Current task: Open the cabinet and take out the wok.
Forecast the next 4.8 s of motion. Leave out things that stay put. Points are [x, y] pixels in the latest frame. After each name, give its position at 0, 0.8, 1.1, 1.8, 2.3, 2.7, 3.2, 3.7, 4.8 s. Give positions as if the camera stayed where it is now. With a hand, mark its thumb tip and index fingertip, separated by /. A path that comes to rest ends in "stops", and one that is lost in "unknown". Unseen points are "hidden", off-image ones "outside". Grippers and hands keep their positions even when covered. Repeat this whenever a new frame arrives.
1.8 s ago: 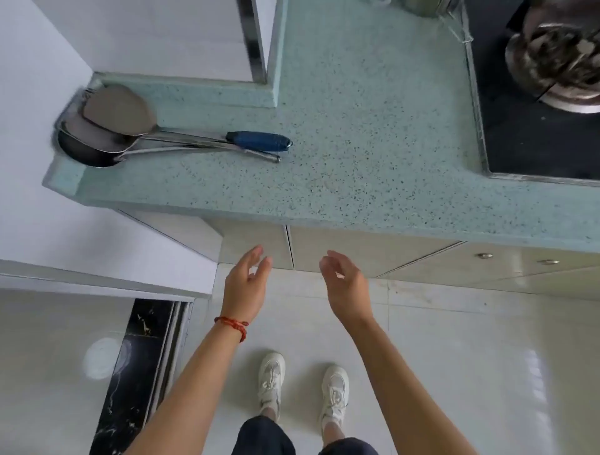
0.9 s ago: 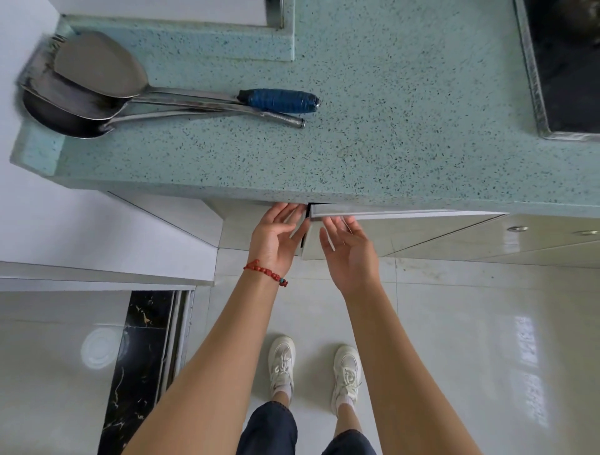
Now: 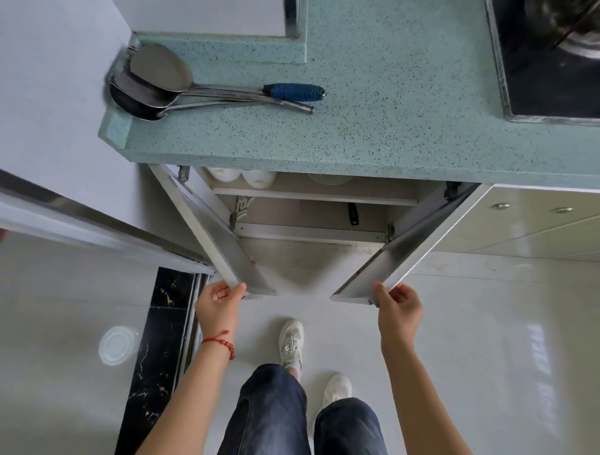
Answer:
cabinet door: [208, 235] [207, 249] [207, 244] [174, 258] stops
cabinet door: [411, 248] [430, 270] [440, 272] [461, 281] stops
black long-handled wok: [352, 211] [352, 211] [352, 211] [352, 211] [352, 211] [352, 211] [339, 191] [339, 201] [339, 216]
left hand: [244, 283]/[237, 287] [200, 328]/[192, 324] [183, 348]/[193, 309] [279, 281]/[268, 267] [307, 258]/[299, 250] [322, 232]/[316, 221] [335, 226]/[330, 215] [346, 229]/[343, 224] [347, 248]/[349, 247]
right hand: [377, 283]/[383, 286] [457, 353]/[463, 337] [489, 365]/[493, 349] [364, 287]/[377, 266] [360, 257]/[368, 250] [350, 227]/[357, 219] [349, 215]/[349, 216] [344, 242]/[345, 238] [342, 256]/[342, 257]

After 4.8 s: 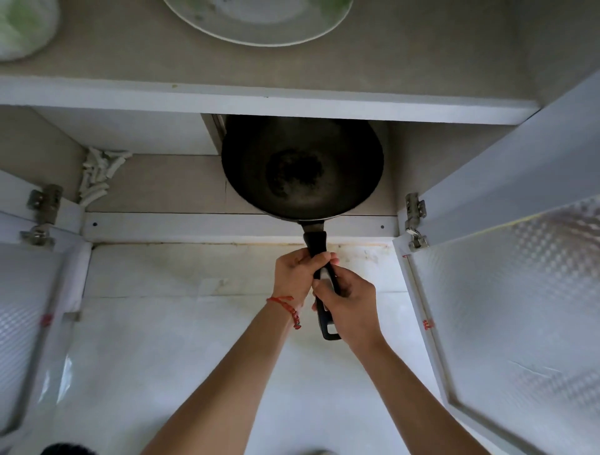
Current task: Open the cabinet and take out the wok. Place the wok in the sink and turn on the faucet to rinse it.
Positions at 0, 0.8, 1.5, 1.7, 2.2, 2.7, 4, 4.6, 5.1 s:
black long-handled wok: [303, 169] [392, 188] hidden hidden hidden hidden hidden hidden hidden
left hand: [328, 256]/[334, 255] outside unknown
right hand: [317, 281]/[317, 283] outside unknown

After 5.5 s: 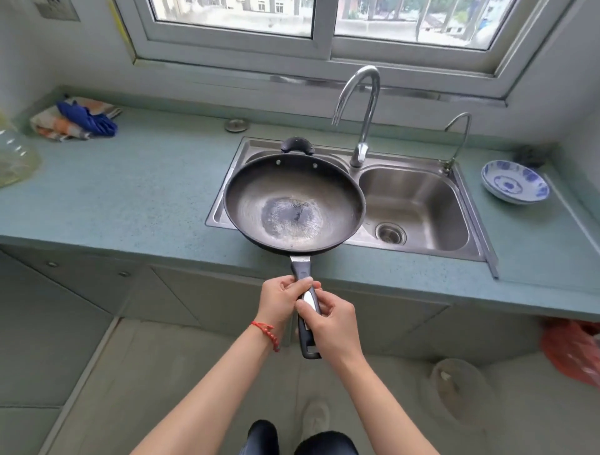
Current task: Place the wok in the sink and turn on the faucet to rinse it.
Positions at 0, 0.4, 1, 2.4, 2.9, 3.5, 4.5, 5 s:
black long-handled wok: [294, 205] [303, 178] [288, 178] [289, 182] [298, 180] [300, 180] [298, 176] [288, 180]
left hand: [310, 282]/[315, 288] [318, 240]/[321, 246] [306, 233]/[305, 240] [295, 217]/[297, 220] [297, 220]/[297, 221] [298, 219]/[297, 222] [300, 210]/[298, 220] [297, 219]/[296, 223]
right hand: [296, 303]/[294, 303] [310, 250]/[309, 251] [295, 232]/[293, 237] [330, 202]/[330, 201] [360, 155]/[360, 160] [373, 162]/[373, 162] [367, 166]/[366, 167] [288, 214]/[289, 225]

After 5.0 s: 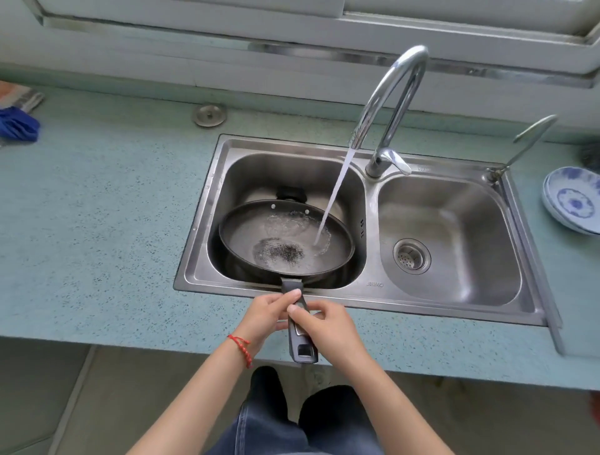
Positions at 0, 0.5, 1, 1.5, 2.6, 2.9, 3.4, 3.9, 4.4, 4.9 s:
black long-handled wok: [286, 239] [280, 239] [275, 234] [272, 228] [268, 216] [262, 196] [275, 217] [279, 228] [285, 242] [307, 237]
left hand: [301, 293]/[300, 312] [311, 297]/[299, 311] [305, 318]/[310, 318] [312, 330]/[311, 330] [314, 332]/[319, 328] [318, 330]/[314, 330] [311, 321]/[307, 320] [318, 323]/[320, 325] [316, 318]/[319, 323] [325, 313]/[329, 322]
right hand: [288, 306]/[291, 312] [290, 323]/[292, 328] [284, 350]/[282, 347] [292, 368]/[288, 359] [310, 383]/[302, 365] [313, 383]/[310, 388] [299, 373]/[297, 373] [307, 375]/[301, 375] [301, 359]/[295, 366] [311, 354]/[307, 357]

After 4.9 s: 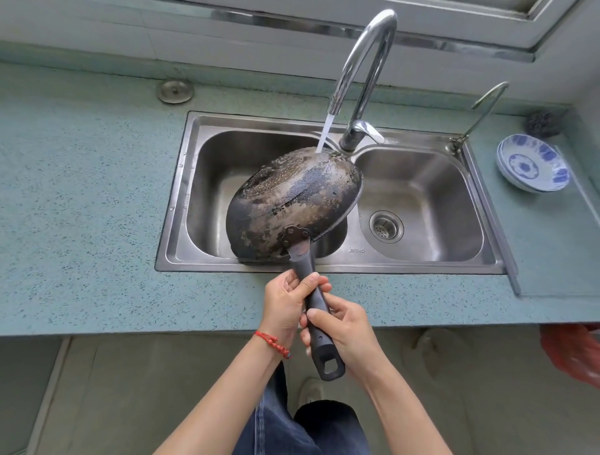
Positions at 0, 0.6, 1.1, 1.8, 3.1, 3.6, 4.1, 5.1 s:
black long-handled wok: [294, 202] [310, 192] [280, 185] [308, 187] [284, 189] [304, 193] [293, 193] [245, 177]
left hand: [316, 274]/[321, 282] [323, 261]/[327, 267] [316, 255]/[312, 259] [321, 255]/[327, 261] [320, 258]/[317, 263] [319, 257]/[325, 261] [335, 257]/[339, 258] [320, 256]/[325, 265]
right hand: [307, 312]/[304, 314] [315, 297]/[312, 300] [306, 289]/[298, 288] [311, 292]/[309, 294] [312, 295]/[302, 291] [313, 295]/[307, 297] [327, 298]/[312, 293] [315, 309]/[320, 319]

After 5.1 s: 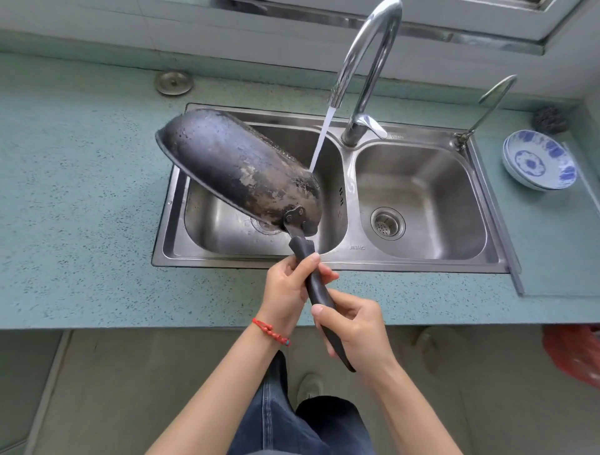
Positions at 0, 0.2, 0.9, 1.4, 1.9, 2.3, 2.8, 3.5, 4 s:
black long-handled wok: [242, 171] [240, 156] [242, 169] [258, 169] [253, 180] [276, 184] [277, 202] [274, 207] [270, 203]
left hand: [319, 254]/[324, 263] [313, 249]/[330, 248] [317, 261]/[319, 270] [298, 253]/[311, 259] [306, 254]/[314, 264] [310, 256]/[319, 266] [306, 270]/[315, 283] [294, 257]/[301, 271] [294, 261]/[287, 272]
right hand: [313, 308]/[318, 318] [318, 306]/[318, 318] [313, 322]/[308, 327] [303, 308]/[298, 318] [311, 295]/[296, 302] [302, 295]/[294, 306] [300, 312]/[288, 323] [285, 279]/[274, 297] [286, 273]/[283, 280]

